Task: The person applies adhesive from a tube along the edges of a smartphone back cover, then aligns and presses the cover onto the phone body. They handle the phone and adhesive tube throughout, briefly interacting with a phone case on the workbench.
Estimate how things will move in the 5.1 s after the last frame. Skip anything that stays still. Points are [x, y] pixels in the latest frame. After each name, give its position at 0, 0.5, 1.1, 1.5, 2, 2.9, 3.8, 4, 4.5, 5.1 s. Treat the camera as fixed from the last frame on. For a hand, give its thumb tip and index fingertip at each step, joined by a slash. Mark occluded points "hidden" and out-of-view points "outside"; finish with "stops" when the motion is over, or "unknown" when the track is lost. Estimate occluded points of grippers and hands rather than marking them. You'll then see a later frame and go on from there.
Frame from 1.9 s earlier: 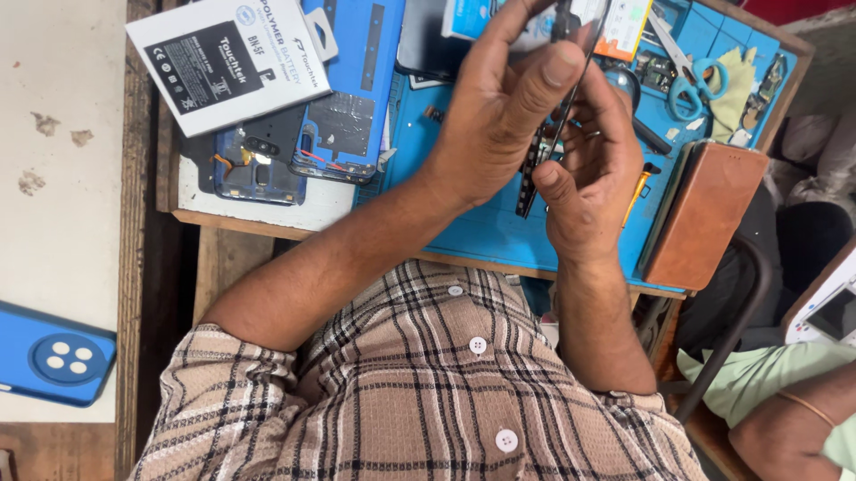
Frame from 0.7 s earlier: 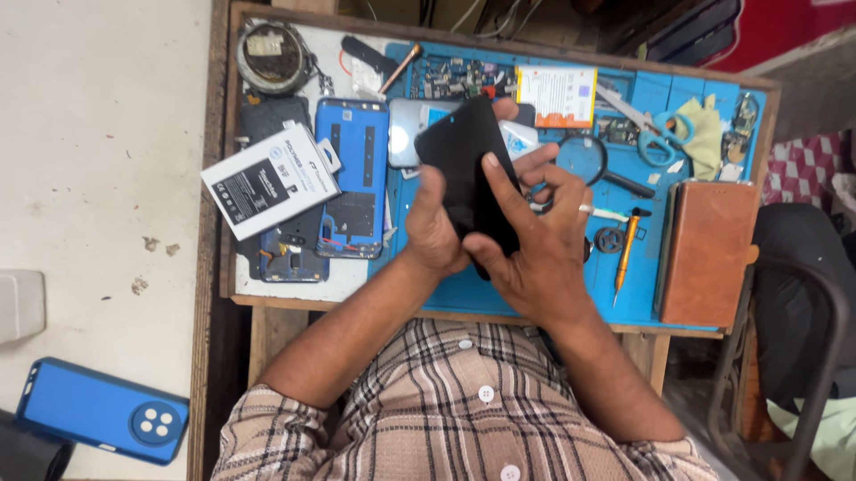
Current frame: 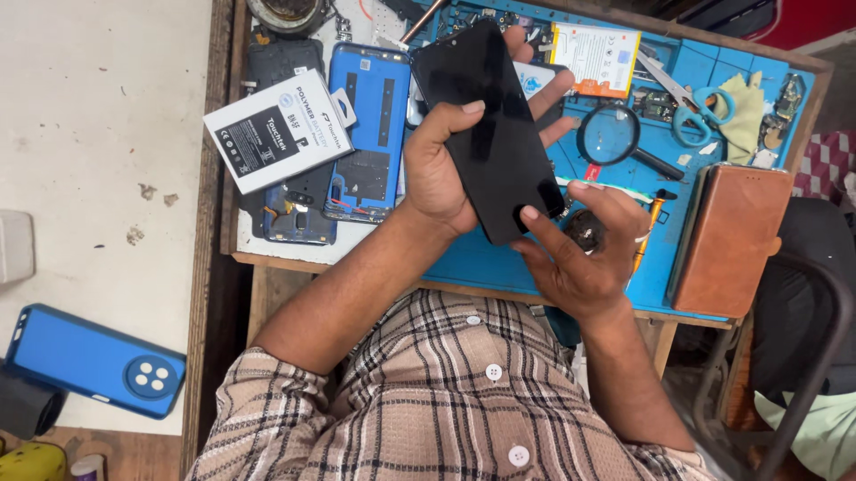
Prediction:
smartphone body with black screen and battery: [487, 131] [483, 132] [475, 122] [520, 159] [633, 174] [609, 163] [542, 158] [526, 149] [529, 146] [522, 140]
blue and white T-7000 adhesive tube: [527, 86] [527, 86] [527, 86] [527, 86] [419, 81] [441, 79] [446, 68] stops
left hand: [473, 115]/[508, 38] [463, 104]/[498, 31] [467, 112]/[485, 29] [511, 160]/[535, 71] [424, 99]/[424, 13] [451, 92]/[439, 41] [562, 157]/[612, 153] [531, 129]/[588, 146] [535, 125]/[586, 144] [540, 144]/[580, 102]
right hand: [503, 243]/[526, 209] [512, 231]/[520, 227] [484, 252]/[552, 168] [495, 253]/[566, 166] [664, 261]/[597, 184] [674, 249]/[577, 189] [636, 200]/[532, 187] [644, 203]/[603, 189] [569, 224]/[569, 224] [543, 240]/[603, 195]

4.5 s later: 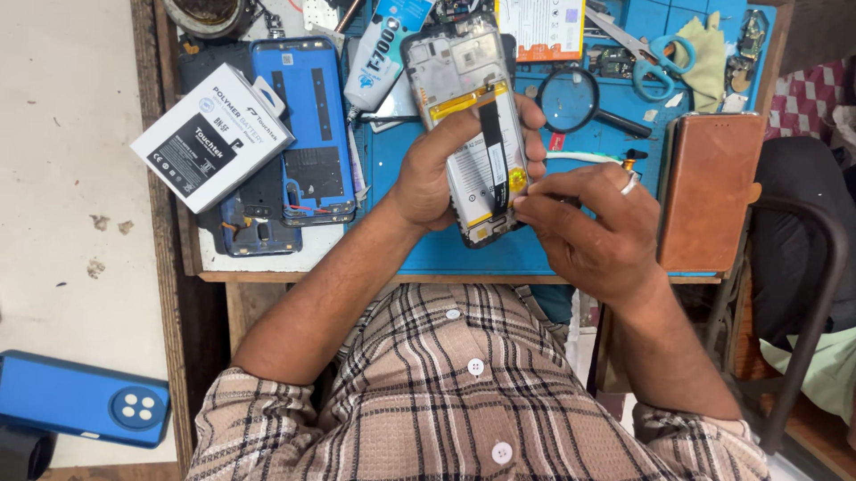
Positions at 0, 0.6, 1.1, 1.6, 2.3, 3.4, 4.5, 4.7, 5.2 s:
smartphone body with black screen and battery: [471, 130] [464, 124] [464, 123] [458, 121] [508, 107] [503, 132] [525, 130] [543, 155] [543, 171]
left hand: [471, 107]/[530, 119] [482, 126]/[519, 76] [502, 128]/[503, 72] [507, 115]/[489, 78] [529, 146]/[472, 62] [477, 128]/[474, 89] [500, 154]/[480, 86] [510, 176]/[500, 106] [514, 184]/[505, 119]
right hand: [524, 205]/[521, 206] [498, 226]/[551, 172] [475, 229]/[523, 159] [469, 224]/[506, 153] [521, 176]/[548, 149] [494, 265]/[552, 139] [495, 252]/[553, 132] [576, 140]/[603, 90] [581, 139]/[595, 126]

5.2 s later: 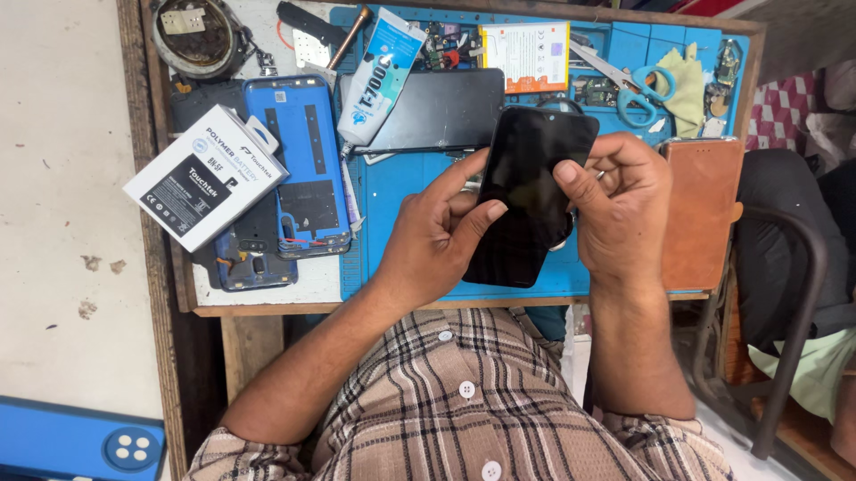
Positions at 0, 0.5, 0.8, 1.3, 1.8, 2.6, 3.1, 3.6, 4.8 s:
smartphone body with black screen and battery: [528, 196] [500, 162] [495, 158] [491, 154] [489, 151] [437, 139] [406, 141] [419, 153] [420, 159]
left hand: [501, 209]/[490, 147] [478, 170]/[467, 117] [476, 164]/[462, 113] [481, 220]/[441, 100] [481, 204]/[446, 100] [451, 138]/[440, 78] [363, 125]/[452, 87] [384, 137]/[461, 98] [381, 128]/[463, 108]
right hand: [564, 165]/[576, 153] [507, 196]/[538, 127] [502, 190]/[529, 123] [504, 181]/[523, 120] [499, 194]/[520, 104] [451, 217]/[483, 161] [493, 219]/[497, 218] [489, 194]/[476, 204] [474, 221]/[481, 211]

